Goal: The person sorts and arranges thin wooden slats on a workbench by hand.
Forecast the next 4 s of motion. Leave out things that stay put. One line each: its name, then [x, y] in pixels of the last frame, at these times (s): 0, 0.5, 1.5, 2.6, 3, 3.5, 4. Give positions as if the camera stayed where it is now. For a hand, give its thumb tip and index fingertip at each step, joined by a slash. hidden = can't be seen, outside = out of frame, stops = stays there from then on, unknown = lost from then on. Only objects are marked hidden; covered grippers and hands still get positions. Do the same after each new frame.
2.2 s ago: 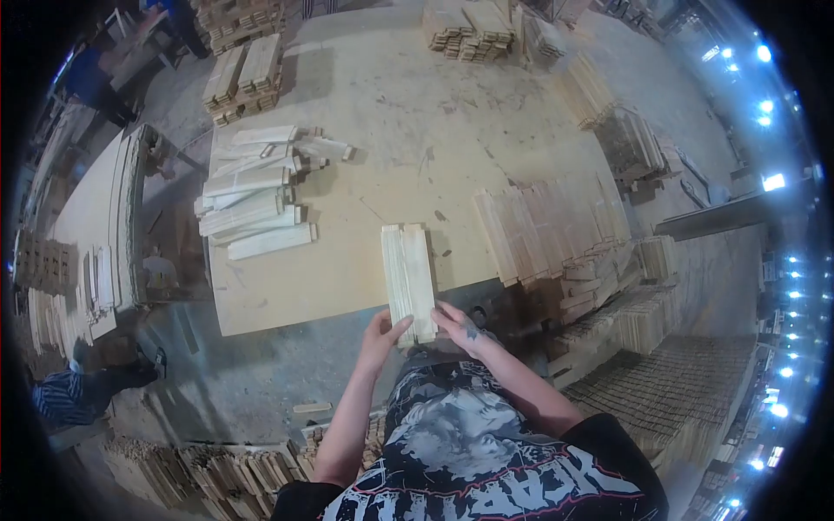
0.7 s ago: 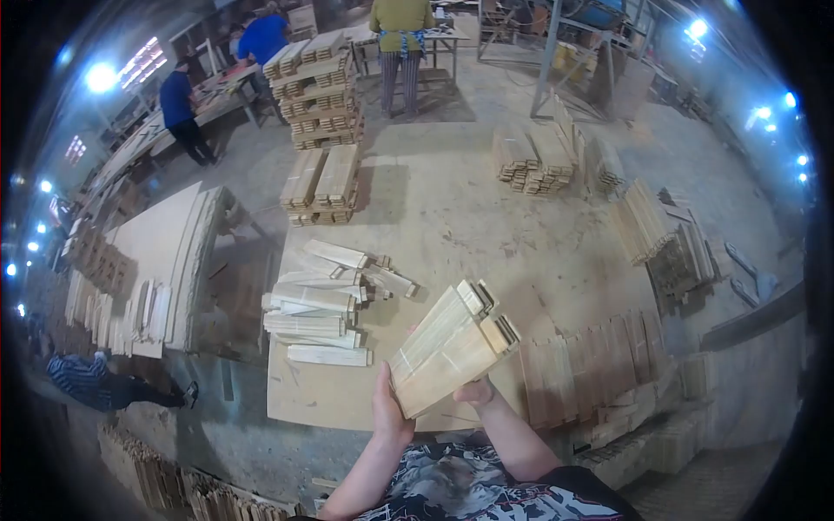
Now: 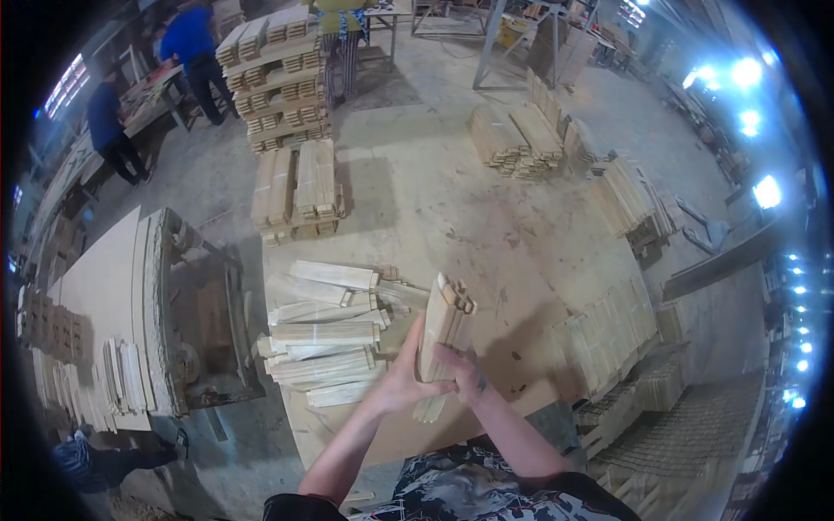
bundle of pale wooden slats: [443, 344] [313, 177] [319, 146] [294, 147] stops
small batch of wooden slats: [637, 309] [637, 309] [637, 309] [634, 312] [629, 313] [625, 312] [607, 323]
left hand: [452, 385]/[422, 311] [300, 234]/[288, 156] [285, 170]/[302, 126] [490, 397]/[481, 388] [568, 397]/[559, 392] [548, 406]/[539, 402] [539, 409]/[527, 403]
right hand: [433, 347]/[440, 319] [435, 358]/[475, 312] [450, 385]/[478, 342] [643, 320]/[652, 312] [635, 319]/[640, 308] [638, 319]/[646, 309] [625, 332]/[630, 320]

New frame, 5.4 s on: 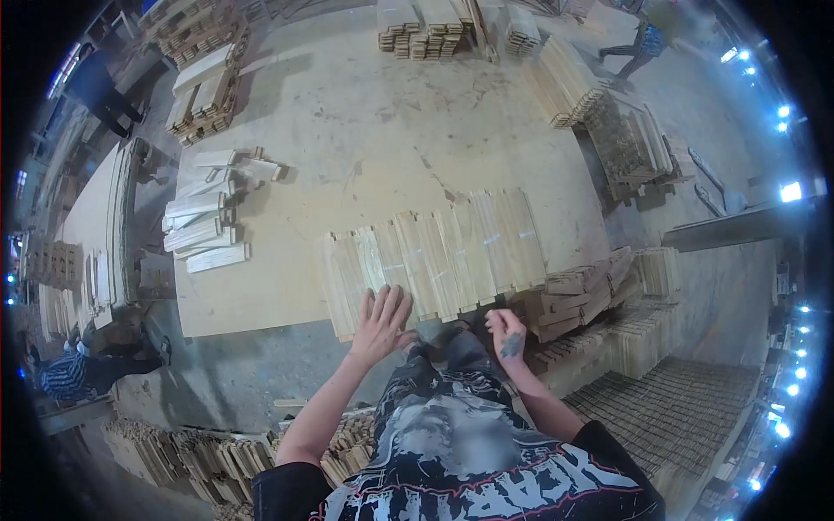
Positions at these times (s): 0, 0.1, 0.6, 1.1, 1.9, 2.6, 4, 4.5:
bundle of pale wooden slats: [401, 271] [401, 269] [402, 271] [404, 271] [394, 280] [389, 283] [392, 273] [389, 275]
left hand: [413, 336]/[407, 297] [416, 331]/[408, 293] [330, 333]/[315, 320] [340, 327]/[327, 310] [326, 331]/[313, 310] [338, 326]/[345, 327] [416, 325]/[369, 291] [425, 330]/[369, 295]
right hand: [488, 314]/[490, 311] [499, 303]/[498, 303] [513, 292]/[518, 287] [505, 287]/[517, 275] [500, 299]/[509, 289] [456, 310]/[458, 311] [429, 312]/[423, 318] [413, 309]/[404, 321]

